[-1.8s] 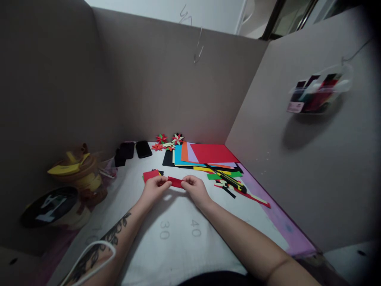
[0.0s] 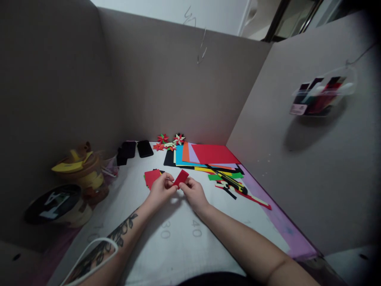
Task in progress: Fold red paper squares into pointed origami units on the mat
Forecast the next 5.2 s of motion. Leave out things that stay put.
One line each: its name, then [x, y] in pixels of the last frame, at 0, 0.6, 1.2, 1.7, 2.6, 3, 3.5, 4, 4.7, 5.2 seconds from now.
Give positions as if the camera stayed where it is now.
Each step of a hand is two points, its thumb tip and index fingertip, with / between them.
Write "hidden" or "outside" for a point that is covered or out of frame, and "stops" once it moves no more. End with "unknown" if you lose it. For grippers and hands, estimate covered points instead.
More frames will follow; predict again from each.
small red origami paper: [181, 179] [179, 180] [177, 181] [177, 195] [174, 189] [176, 192] [175, 192] [172, 181] [173, 182] [178, 185]
left hand: [177, 187]/[173, 181] [176, 188]/[173, 181] [180, 189]/[176, 179] [178, 186]/[173, 177] [174, 181]/[169, 175] [177, 185]/[173, 177] [175, 182]/[171, 172] [166, 175]/[161, 168] [168, 176]/[163, 170] [171, 177]/[169, 173]
right hand: [181, 183]/[182, 186] [184, 179]/[185, 183] [182, 185]/[182, 189] [179, 190]/[179, 193] [180, 187]/[179, 190] [180, 187]/[179, 191] [181, 187]/[180, 191] [184, 184]/[184, 179] [183, 189]/[181, 177] [186, 182]/[184, 183]

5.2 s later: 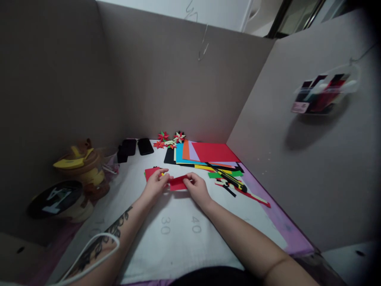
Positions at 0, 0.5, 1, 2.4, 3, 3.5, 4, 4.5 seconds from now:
left hand: [172, 175]/[169, 171] [172, 184]/[169, 176] [169, 188]/[177, 187] [171, 200]/[179, 194] [172, 200]/[178, 195] unknown
right hand: [186, 180]/[184, 181] [185, 186]/[179, 180] [181, 190]/[179, 193] [181, 184]/[182, 187] [180, 183]/[182, 187] [184, 183]/[182, 180] [187, 182]/[183, 179] [182, 191]/[174, 191]

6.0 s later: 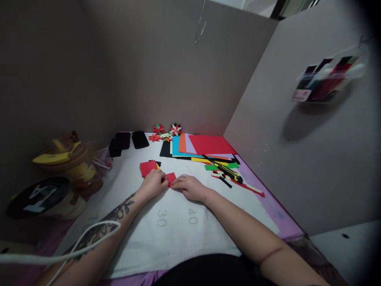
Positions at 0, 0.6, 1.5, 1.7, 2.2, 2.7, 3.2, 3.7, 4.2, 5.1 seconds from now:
small red origami paper: [171, 179] [171, 179] [169, 179] [169, 179] [168, 180] [179, 184] [173, 176] [175, 173] [177, 171] [179, 174]
left hand: [167, 180]/[166, 184] [168, 180]/[166, 183] [162, 179]/[164, 179] [160, 179]/[163, 178] [160, 177]/[160, 176] [173, 181]/[172, 178] [165, 175]/[169, 171] [167, 176]/[169, 169] [170, 176]/[170, 175] [172, 177]/[168, 179]
right hand: [179, 188]/[171, 189] [179, 189]/[171, 190] [175, 190]/[168, 191] [177, 189]/[171, 192] [180, 185]/[172, 187] [182, 179]/[180, 174] [188, 177]/[179, 172] [180, 177]/[177, 172] [181, 175]/[181, 175] [182, 174]/[188, 176]

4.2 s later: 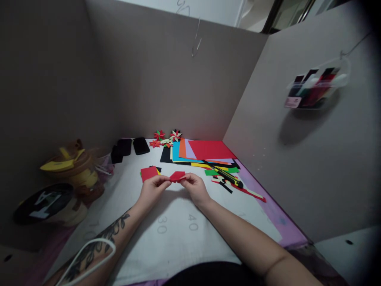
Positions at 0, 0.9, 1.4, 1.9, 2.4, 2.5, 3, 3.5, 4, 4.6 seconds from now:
small red origami paper: [177, 176] [179, 179] [179, 176] [185, 175] [179, 176] [178, 176] [175, 188] [177, 181] [176, 182] [173, 178]
left hand: [170, 182]/[170, 180] [173, 183]/[169, 184] [174, 184]/[170, 180] [174, 186]/[171, 181] [174, 185]/[173, 189] [172, 184]/[172, 188] [171, 188]/[172, 191] [167, 185]/[168, 188] [169, 186]/[169, 188] [171, 182]/[167, 179]
right hand: [181, 180]/[181, 180] [182, 179]/[187, 181] [183, 179]/[188, 173] [181, 179]/[184, 181] [182, 178]/[185, 182] [188, 174]/[191, 179] [177, 187]/[175, 186] [188, 176]/[186, 178] [182, 183]/[179, 183] [180, 188]/[174, 185]

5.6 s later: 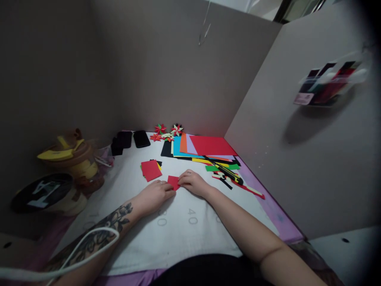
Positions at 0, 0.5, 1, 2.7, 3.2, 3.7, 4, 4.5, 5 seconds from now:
right hand: [180, 184]/[178, 186] [177, 181]/[178, 183] [177, 180]/[178, 181] [178, 177]/[178, 179] [181, 175]/[177, 174] [186, 177]/[180, 177] [180, 188]/[173, 188] [182, 186]/[174, 186] [181, 188]/[172, 189]

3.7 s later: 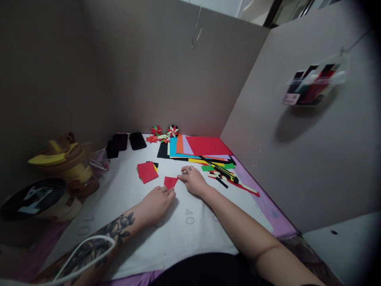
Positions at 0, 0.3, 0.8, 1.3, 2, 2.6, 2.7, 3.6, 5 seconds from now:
left hand: [168, 202]/[174, 196] [167, 205]/[173, 198] [160, 192]/[167, 190] [168, 187]/[169, 187] [171, 183]/[170, 186] [172, 184]/[170, 187] [172, 184]/[170, 187] [171, 184]/[169, 186] [167, 180]/[163, 176]
right hand: [182, 178]/[177, 178] [177, 189]/[170, 189] [179, 187]/[171, 187] [178, 189]/[169, 190] [177, 192]/[173, 196] [180, 191]/[172, 193] [178, 191]/[171, 193] [179, 192]/[174, 196] [179, 196]/[174, 199]

